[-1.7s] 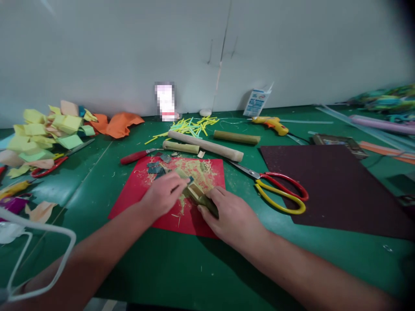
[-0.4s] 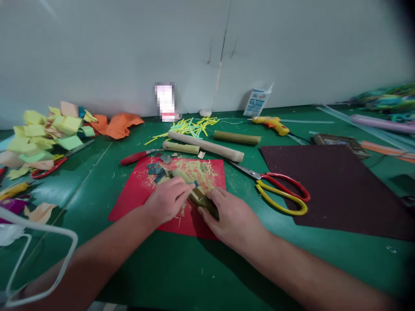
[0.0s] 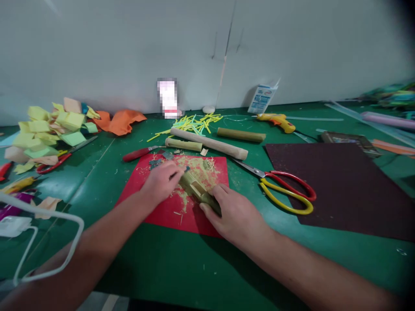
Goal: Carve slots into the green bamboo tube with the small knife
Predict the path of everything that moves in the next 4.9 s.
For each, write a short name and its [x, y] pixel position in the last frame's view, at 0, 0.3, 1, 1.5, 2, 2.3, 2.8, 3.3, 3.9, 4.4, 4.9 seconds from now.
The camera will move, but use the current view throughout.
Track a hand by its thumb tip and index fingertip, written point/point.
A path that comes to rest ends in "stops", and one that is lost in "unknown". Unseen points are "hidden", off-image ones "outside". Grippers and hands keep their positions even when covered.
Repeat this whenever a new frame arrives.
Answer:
small dark sandpaper piece: [187, 168] [181, 163] [187, 173] [183, 168] [185, 164] [186, 164] [192, 173] [199, 186] [193, 175] [185, 166] [186, 163]
left hand: [186, 177]/[190, 177] [185, 177]/[187, 179] [186, 179]/[190, 179] [181, 171]/[185, 170] [186, 176]/[189, 177] [189, 177]/[191, 180] [192, 180]/[194, 182] [190, 179]/[190, 184] [191, 179]/[192, 183] [180, 169]/[184, 167] [189, 175]/[191, 178]

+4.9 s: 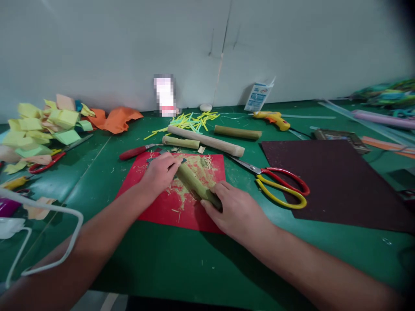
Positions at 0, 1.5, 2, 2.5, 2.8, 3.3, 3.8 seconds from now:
small dark sandpaper piece: [184, 161] [201, 186] [183, 162] [188, 169] [203, 188] [183, 162] [199, 180]
left hand: [187, 172]/[189, 175] [191, 182]/[195, 180] [185, 178]/[190, 175] [186, 177]/[190, 174] [190, 184]/[195, 181] [184, 176]/[188, 173] [192, 186]/[198, 181]

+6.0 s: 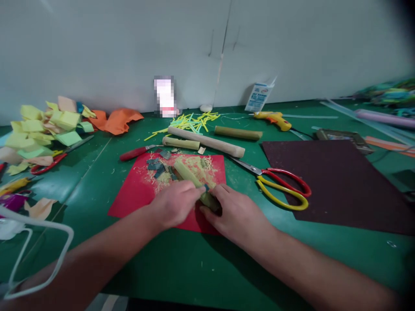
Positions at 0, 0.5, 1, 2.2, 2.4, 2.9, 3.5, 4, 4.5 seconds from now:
small dark sandpaper piece: hidden [186, 165] [197, 178] [181, 161] [180, 160] [181, 159] [181, 159] [206, 189] [181, 160]
right hand: [207, 205]/[213, 201] [206, 204]/[214, 203] [207, 202]/[215, 203] [209, 200]/[216, 202] [209, 199]/[216, 200] [209, 196]/[214, 199] [209, 197]/[214, 199] [208, 199]/[213, 199] [210, 204]/[218, 202]

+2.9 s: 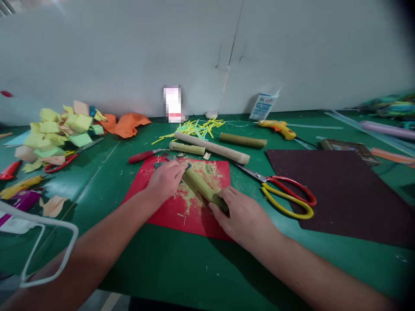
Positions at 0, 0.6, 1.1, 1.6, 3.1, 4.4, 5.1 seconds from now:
small dark sandpaper piece: [188, 166] [188, 166] [212, 196] [188, 167] [214, 201] [208, 196] [208, 196]
left hand: [190, 178]/[195, 174] [192, 180]/[196, 177] [198, 191]/[203, 187] [191, 179]/[196, 176] [198, 190]/[202, 187] [195, 191]/[200, 188] [196, 193]/[202, 189]
right hand: [215, 204]/[220, 207] [214, 204]/[219, 206] [214, 206]/[219, 206] [216, 211]/[223, 210] [213, 212]/[222, 211] stops

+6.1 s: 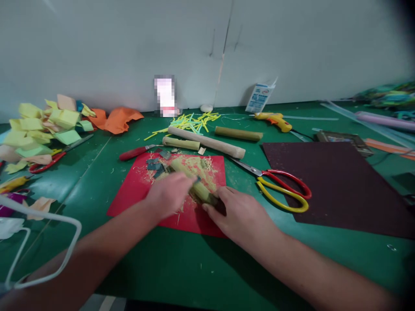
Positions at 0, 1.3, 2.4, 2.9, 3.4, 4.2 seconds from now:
small dark sandpaper piece: [196, 180] hidden [207, 190] [179, 162] [184, 164] [195, 178]

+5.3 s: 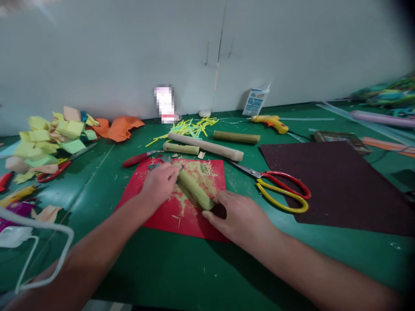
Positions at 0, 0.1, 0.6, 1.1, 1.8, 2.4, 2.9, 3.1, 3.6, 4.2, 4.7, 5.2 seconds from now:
small dark sandpaper piece: [182, 167] [202, 195] [182, 169] [209, 200] [202, 191] [191, 175] [188, 173] [181, 165] [178, 165] [189, 179] [180, 168] [182, 167]
left hand: [185, 180]/[191, 181] [191, 191]/[196, 191] [180, 177]/[186, 173] [198, 200]/[205, 197] [191, 188]/[199, 183] [186, 178]/[193, 175] [182, 174]/[189, 171] [178, 171]/[184, 167] [180, 174]/[184, 175] [181, 176]/[184, 177] [176, 169]/[181, 167] [180, 173]/[183, 174]
right hand: [207, 211]/[216, 211] [208, 213]/[215, 212] [207, 213]/[213, 210] [211, 210]/[214, 208] [209, 209]/[216, 209] [207, 208]/[214, 205] [216, 208]/[218, 206] [207, 210]/[214, 206] [213, 208]/[215, 204] [210, 209]/[215, 206] stops

